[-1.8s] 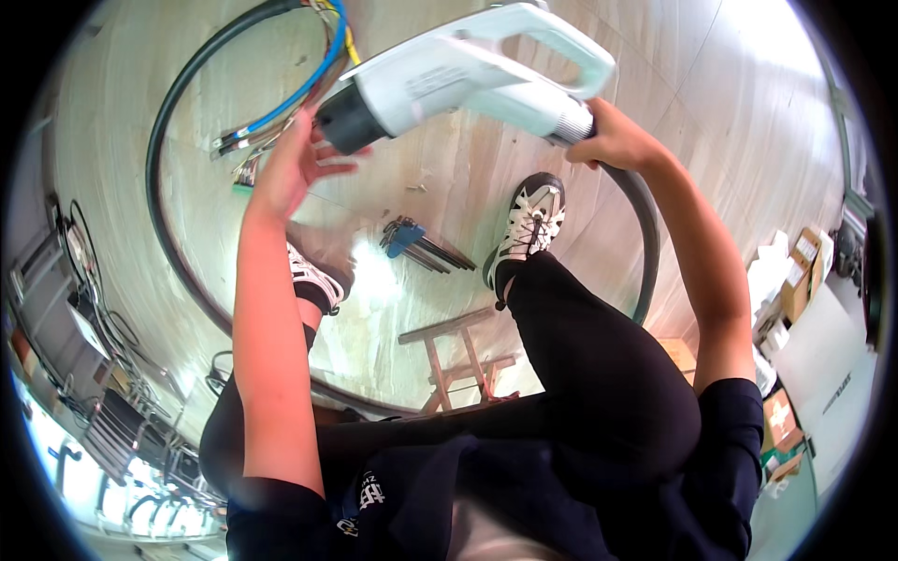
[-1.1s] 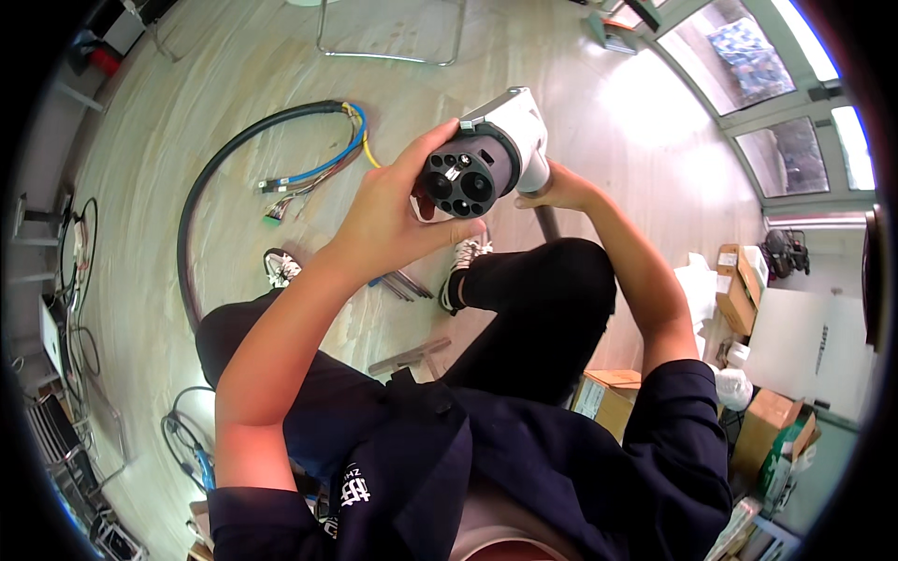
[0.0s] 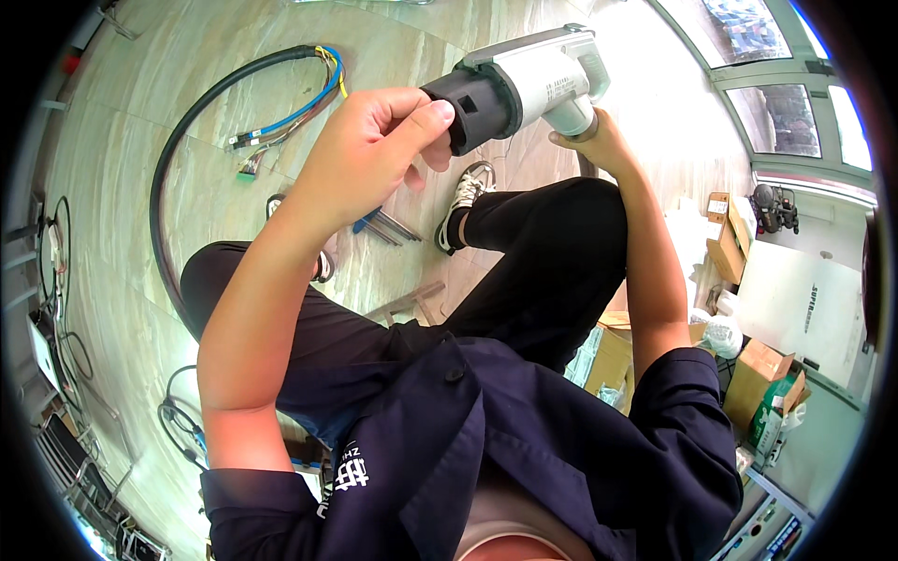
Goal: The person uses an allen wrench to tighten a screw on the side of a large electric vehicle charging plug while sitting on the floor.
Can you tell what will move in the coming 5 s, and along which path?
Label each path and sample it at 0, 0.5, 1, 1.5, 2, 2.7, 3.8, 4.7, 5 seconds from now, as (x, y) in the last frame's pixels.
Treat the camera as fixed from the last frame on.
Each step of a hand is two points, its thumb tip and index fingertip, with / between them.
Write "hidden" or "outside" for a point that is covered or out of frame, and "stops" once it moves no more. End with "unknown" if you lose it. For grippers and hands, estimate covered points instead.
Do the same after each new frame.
white and black EV charging plug with cable: (519, 84) (520, 85) (537, 85) (575, 85) (554, 69) (530, 64) (520, 105) (523, 76) (504, 74)
small metal alligator clip: (446, 109) (447, 105) (449, 99) (470, 63) (468, 54) (437, 51) (431, 105) (392, 53) (325, 100)
left hand: (449, 106)/(445, 147) (435, 102)/(433, 152) (423, 108)/(417, 156) (423, 60)/(421, 143) (422, 45)/(424, 129) (399, 47)/(401, 125) (398, 99)/(387, 178) (367, 58)/(372, 127) (322, 111)/(331, 125)
right hand: (554, 140)/(563, 117) (553, 139)/(563, 116) (560, 136)/(568, 117) (540, 131)/(542, 98) (531, 128)/(533, 96) (518, 126)/(520, 104) (537, 136)/(542, 110) (547, 132)/(554, 107) (547, 127)/(558, 110)

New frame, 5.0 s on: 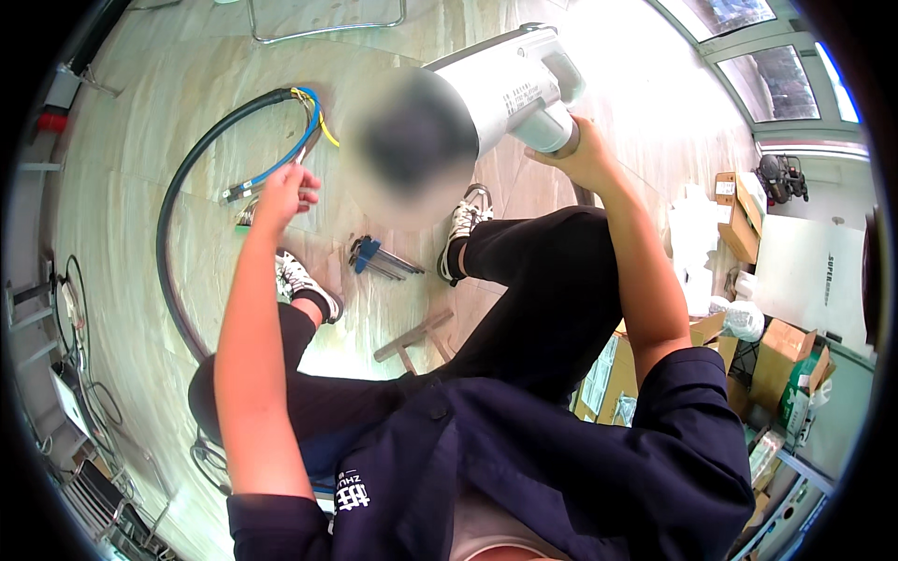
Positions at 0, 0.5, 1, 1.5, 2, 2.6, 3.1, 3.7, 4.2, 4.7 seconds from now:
white and black EV charging plug with cable: (474, 101) (466, 121) (442, 112) (445, 106) (580, 40) (507, 54) (402, 85) (360, 118) (307, 158) (300, 152)
small metal alligator clip: (300, 156) (318, 227) hidden hidden hidden hidden hidden hidden hidden hidden
left hand: (300, 167)/(311, 179) (320, 233)/(322, 239) (387, 130)/(369, 85) (521, 208)/(552, 6) (648, 140)/(707, 9) (547, 136)/(620, 12) (410, 104)/(396, 33) (367, 131)/(336, 90) (320, 168)/(284, 137) (316, 172)/(280, 133)
right hand: (529, 153)/(539, 130) (523, 149)/(535, 133) (512, 154)/(518, 126) (467, 169)/(460, 121) (464, 149)/(461, 124) (449, 133)/(452, 97) (509, 142)/(499, 114) (481, 89)/(472, 76) (460, 129)/(465, 130) (447, 159)/(449, 159)

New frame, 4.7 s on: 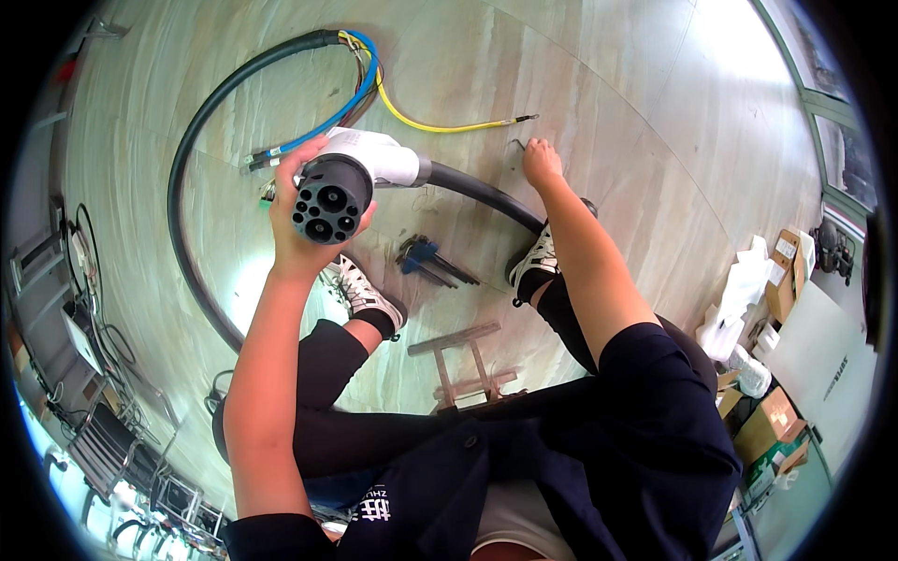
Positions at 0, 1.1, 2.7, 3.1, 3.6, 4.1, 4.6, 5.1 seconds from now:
white and black EV charging plug with cable: (351, 175) outside (397, 287) (394, 289) (390, 293) (323, 370) (309, 286) (330, 205)
single black allen wrench: (519, 144) (468, 214) (421, 232) (407, 242) (385, 268) (501, 169) (446, 234) hidden
left hand: (374, 205)/(319, 144) (453, 220)/(390, 167) (459, 225)/(408, 170) (459, 224)/(410, 170) (459, 221)/(406, 167) (432, 195)/(370, 136) (368, 146)/(332, 96) (310, 139)/(309, 126)
right hand: (529, 152)/(531, 150) (464, 171)/(454, 145) (464, 191)/(455, 180) (462, 193)/(452, 181) (449, 201)/(443, 191) (476, 111)/(468, 105) (449, 238)/(450, 232) (429, 260)/(439, 236)

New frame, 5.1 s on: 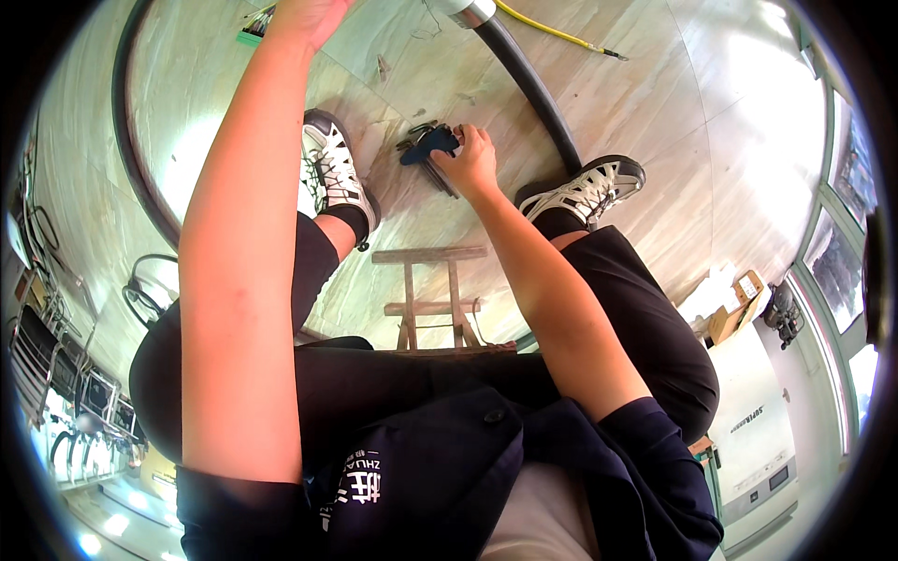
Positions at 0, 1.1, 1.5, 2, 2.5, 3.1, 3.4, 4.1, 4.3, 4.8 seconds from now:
white and black EV charging plug with cable: (466, 8) outside stops
single black allen wrench: hidden (656, 125) (777, 411) (795, 420) (804, 436) (717, 487) (696, 486) (675, 520) (683, 526) (672, 427)
allen wrench set in blue holder: (432, 150) outside outside outside outside (746, 554) (760, 534) (713, 557) outside outside
left hand: outside (526, 59)/(547, 59) (764, 497)/(776, 429) (736, 500)/(782, 454) (752, 486)/(775, 423) (734, 496)/(759, 467) (754, 520)/(766, 459) unknown
right hand: (436, 155)/(456, 132) (634, 119)/(616, 101) (766, 433)/(791, 382) (767, 458)/(814, 381) (776, 453)/(795, 430) (724, 504)/(719, 460) (708, 498)/(720, 455) (687, 547)/(704, 421) (669, 510)/(674, 425) (654, 438)/(660, 364)

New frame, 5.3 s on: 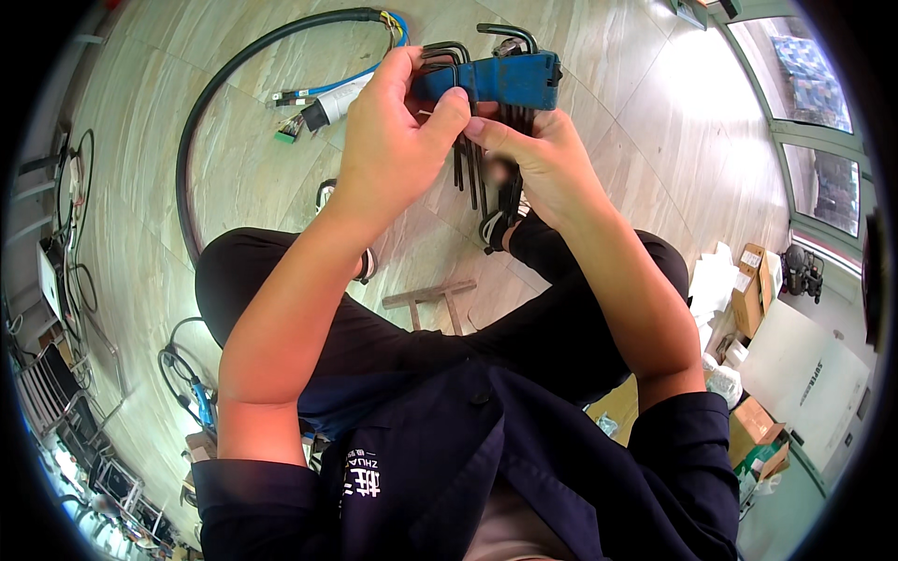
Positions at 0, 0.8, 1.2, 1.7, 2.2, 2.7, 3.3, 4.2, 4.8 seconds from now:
single black allen wrench: (459, 93) (480, 94) (490, 98) (488, 97) (456, 119) (437, 133) (394, 127) (406, 124) (392, 81)
allen wrench set in blue holder: (494, 95) (515, 93) (514, 96) (511, 95) (506, 100) (502, 109) (495, 103) (495, 100) (481, 118)
left hand: (463, 92)/(445, 63) (482, 108)/(469, 59) (486, 122)/(481, 65) (487, 118)/(482, 68) (456, 96)/(448, 58) (441, 83)/(445, 64) (402, 78)/(430, 72) (401, 73)/(410, 62) (415, 82)/(422, 80)
right hand: (470, 121)/(467, 112) (489, 124)/(480, 111) (498, 126)/(477, 114) (496, 126)/(478, 115) (497, 115)/(478, 107) (495, 115)/(462, 110) (515, 89)/(458, 85) (525, 83)/(460, 95) (500, 110)/(458, 108)

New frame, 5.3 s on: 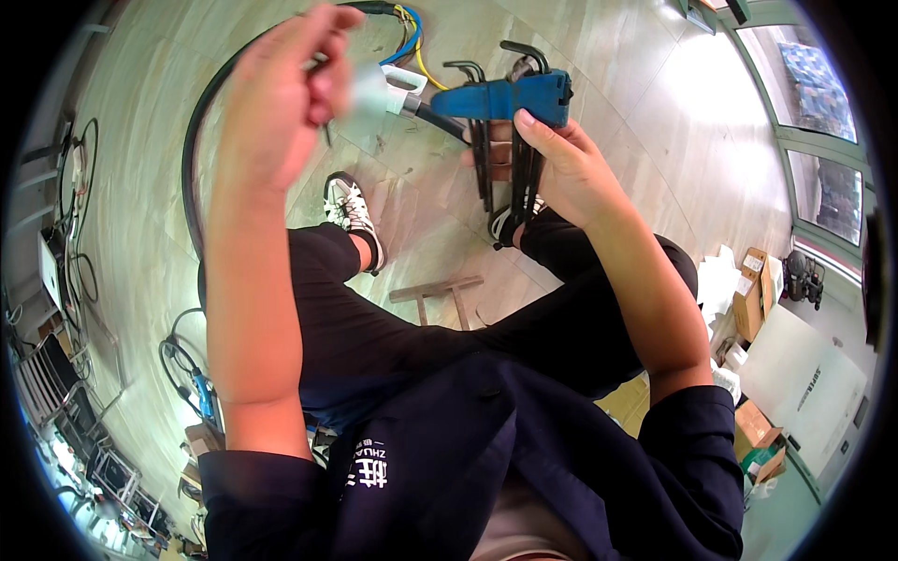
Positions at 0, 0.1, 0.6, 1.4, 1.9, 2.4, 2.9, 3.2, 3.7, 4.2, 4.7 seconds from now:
white and black EV charging plug with cable: (376, 90) (376, 90) (376, 90) (363, 91) (362, 87) (520, 65) (585, 82) (578, 98) (572, 84) (568, 84) (562, 85)
single black allen wrench: (321, 98) (254, 86) (190, 126) (195, 117) (250, 68) (426, 12) (567, 57) (560, 63) (552, 65) (550, 63) (542, 64)
allen wrench set in blue holder: (505, 115) (495, 125) (440, 217) (456, 213) (456, 213) (456, 213) (456, 213) (456, 213) hidden hidden hidden
left hand: (323, 17)/(348, 24) (228, 20)/(263, 13) (167, 91)/(188, 76) (171, 111)/(186, 96) (223, 64)/(240, 58) outside (565, 93)/(562, 76) (560, 109)/(550, 88) (550, 114)/(546, 92) (561, 104)/(540, 86) (555, 83)/(539, 90)
right hand: (525, 111)/(485, 112) (506, 124)/(481, 128) (443, 222)/(448, 225) (389, 118)/(396, 88) (402, 112)/(404, 77) (515, 71)/(529, 46) (563, 79)/(569, 63) (546, 102)/(559, 84) (544, 84)/(569, 55) stops

